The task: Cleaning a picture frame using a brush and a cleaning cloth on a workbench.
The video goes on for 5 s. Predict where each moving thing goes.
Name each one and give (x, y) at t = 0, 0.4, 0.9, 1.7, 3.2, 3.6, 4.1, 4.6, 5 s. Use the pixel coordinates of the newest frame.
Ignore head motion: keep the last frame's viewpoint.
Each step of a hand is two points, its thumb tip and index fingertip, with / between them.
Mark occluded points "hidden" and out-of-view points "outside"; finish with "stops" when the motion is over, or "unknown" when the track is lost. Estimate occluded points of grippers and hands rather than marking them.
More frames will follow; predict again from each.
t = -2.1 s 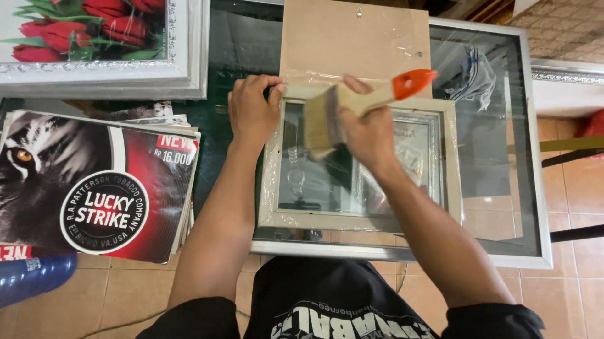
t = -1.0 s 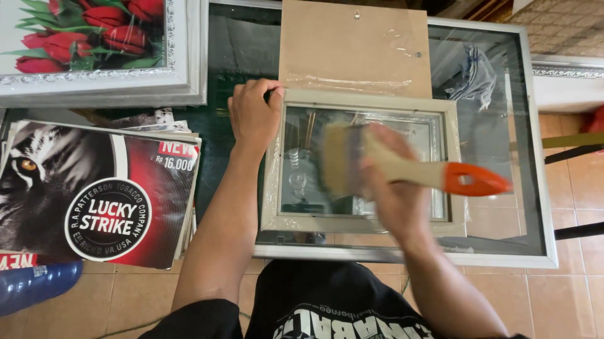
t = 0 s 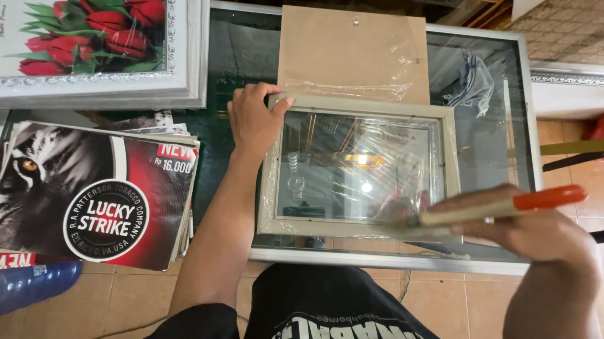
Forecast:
wide paintbrush with orange-tipped handle: (477, 210) (420, 214) (387, 171) (339, 177) (511, 159) stops
blue-grey cleaning cloth: (473, 84) (473, 84) (473, 84) (473, 84) (435, 111) (350, 139) (352, 141) (360, 137) (362, 147)
left hand: (289, 102)/(280, 95) (291, 102)/(280, 96) (290, 102)/(281, 96) (285, 99)/(280, 99) (325, 120)/(320, 91) (355, 143)/(347, 132) (337, 141)/(325, 134) (355, 169)/(364, 154) (362, 160)/(358, 146)
right hand: (454, 226)/(433, 209) (403, 217)/(378, 208) (373, 189)/(362, 178) (329, 192)/(308, 180) (454, 111)/(451, 99) (360, 169)/(359, 141) (374, 151)/(372, 147) (362, 162)/(359, 141) (361, 167)/(358, 160)

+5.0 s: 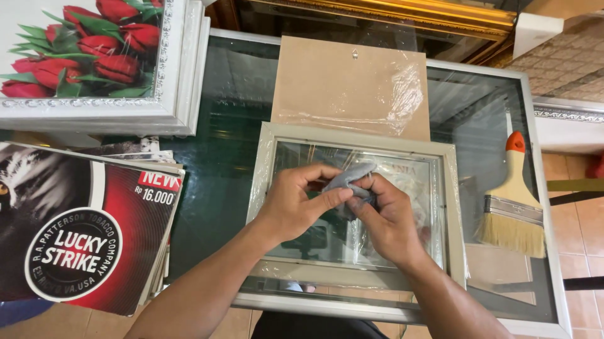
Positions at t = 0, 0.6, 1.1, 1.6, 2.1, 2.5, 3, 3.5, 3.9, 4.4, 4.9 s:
blue-grey cleaning cloth: (351, 183) (360, 180) (354, 179) (364, 195) (357, 191) (353, 196) (361, 191) (365, 181) (401, 212) (291, 163) (321, 166)
left hand: (353, 195)/(349, 179) (359, 201)/(344, 170) (341, 182)/(329, 160) (347, 191)/(350, 190) (349, 188)/(347, 174) (351, 189)/(347, 180) (347, 187)/(348, 183) (268, 129)/(267, 125) (275, 134)/(269, 126) (278, 137)/(274, 128) (278, 136)/(273, 129)
right hand: (353, 200)/(350, 193) (363, 193)/(373, 188) (356, 189)/(359, 182) (368, 193)/(381, 168) (365, 191)/(359, 175) (370, 181)/(368, 182) (366, 190)/(367, 166) (365, 190)/(367, 177) (398, 216)/(401, 201) (305, 167)/(310, 158) (338, 175)/(337, 168)

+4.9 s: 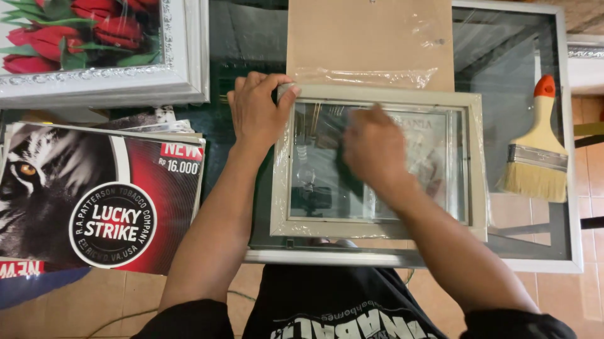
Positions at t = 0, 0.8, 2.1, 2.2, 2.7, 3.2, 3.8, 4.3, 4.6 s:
blue-grey cleaning cloth: (351, 121) (324, 180) (322, 146) (310, 125) (418, 185) (321, 191) (323, 191) (335, 161) (418, 151)
left hand: (295, 92)/(289, 85) (296, 104)/(290, 95) (292, 106)/(290, 101) (292, 108)/(290, 103) (295, 110)/(287, 108) unknown
right hand: (360, 132)/(359, 124) (333, 191)/(326, 177) (331, 151)/(319, 139) (318, 143)/(305, 133) (416, 202)/(409, 183) (331, 203)/(317, 191) (323, 199)/(315, 190) (333, 173)/(330, 157) (414, 157)/(409, 143)

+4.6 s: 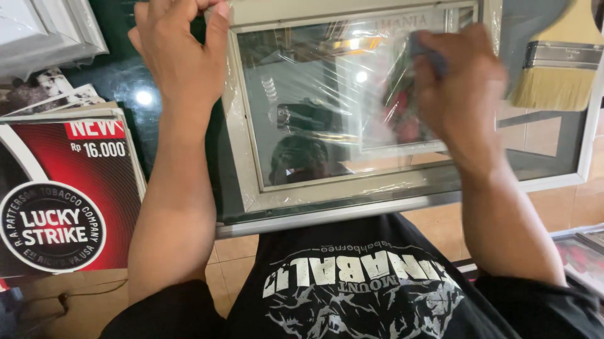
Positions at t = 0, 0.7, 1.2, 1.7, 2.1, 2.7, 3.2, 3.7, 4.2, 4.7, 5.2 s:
blue-grey cleaning cloth: (427, 53) (448, 42) (248, 49) (458, 133) (283, 156) (275, 128) (361, 91) (456, 63) (313, 43) (417, 134) (347, 156)
left hand: (226, 9)/(218, 9) (225, 9)/(224, 5) (224, 5)/(209, 20) (226, 9)/(217, 14) unknown
right hand: (421, 64)/(414, 41) (445, 49)/(444, 29) (265, 55)/(249, 46) (442, 149)/(441, 136) (300, 164)/(275, 163) (305, 146)/(276, 144) (370, 107)/(357, 98) (445, 75)/(439, 51) (330, 60)/(320, 56) (427, 144)/(418, 129) (361, 160)/(346, 148)

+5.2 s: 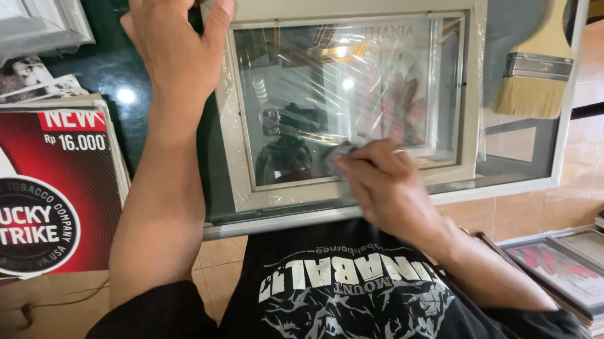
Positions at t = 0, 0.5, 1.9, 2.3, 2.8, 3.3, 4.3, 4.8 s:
blue-grey cleaning cloth: (342, 158) (295, 143) (418, 77) (285, 63) (275, 40) (433, 51) (315, 89) (280, 131)
left hand: (229, 3)/outside (229, 3)/outside (229, 12)/(219, 7) (228, 11)/(218, 6) (227, 9)/(218, 3) (229, 12)/(220, 9) (228, 6)/(216, 3) (228, 6)/(216, 2)
right hand: (355, 163)/(341, 150) (304, 140)/(295, 139) (413, 91)/(405, 69) (310, 81)/(292, 64) (279, 74)/(275, 29) (429, 78)/(426, 61) (318, 107)/(305, 86) (282, 146)/(265, 121)

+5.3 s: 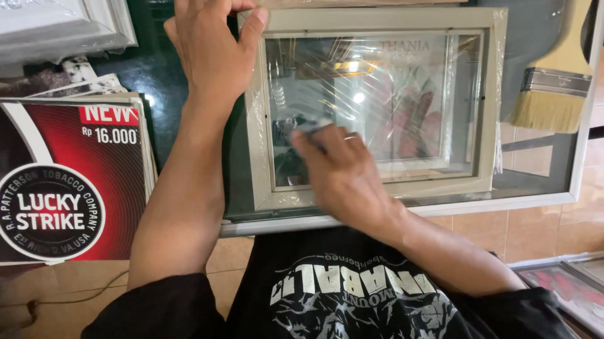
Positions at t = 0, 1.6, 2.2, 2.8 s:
blue-grey cleaning cloth: (308, 135) (324, 168) (361, 173) (386, 163)
right hand: (321, 151)/(305, 131) (333, 175)/(310, 165) (364, 173)/(344, 169) (397, 169)/(378, 161)

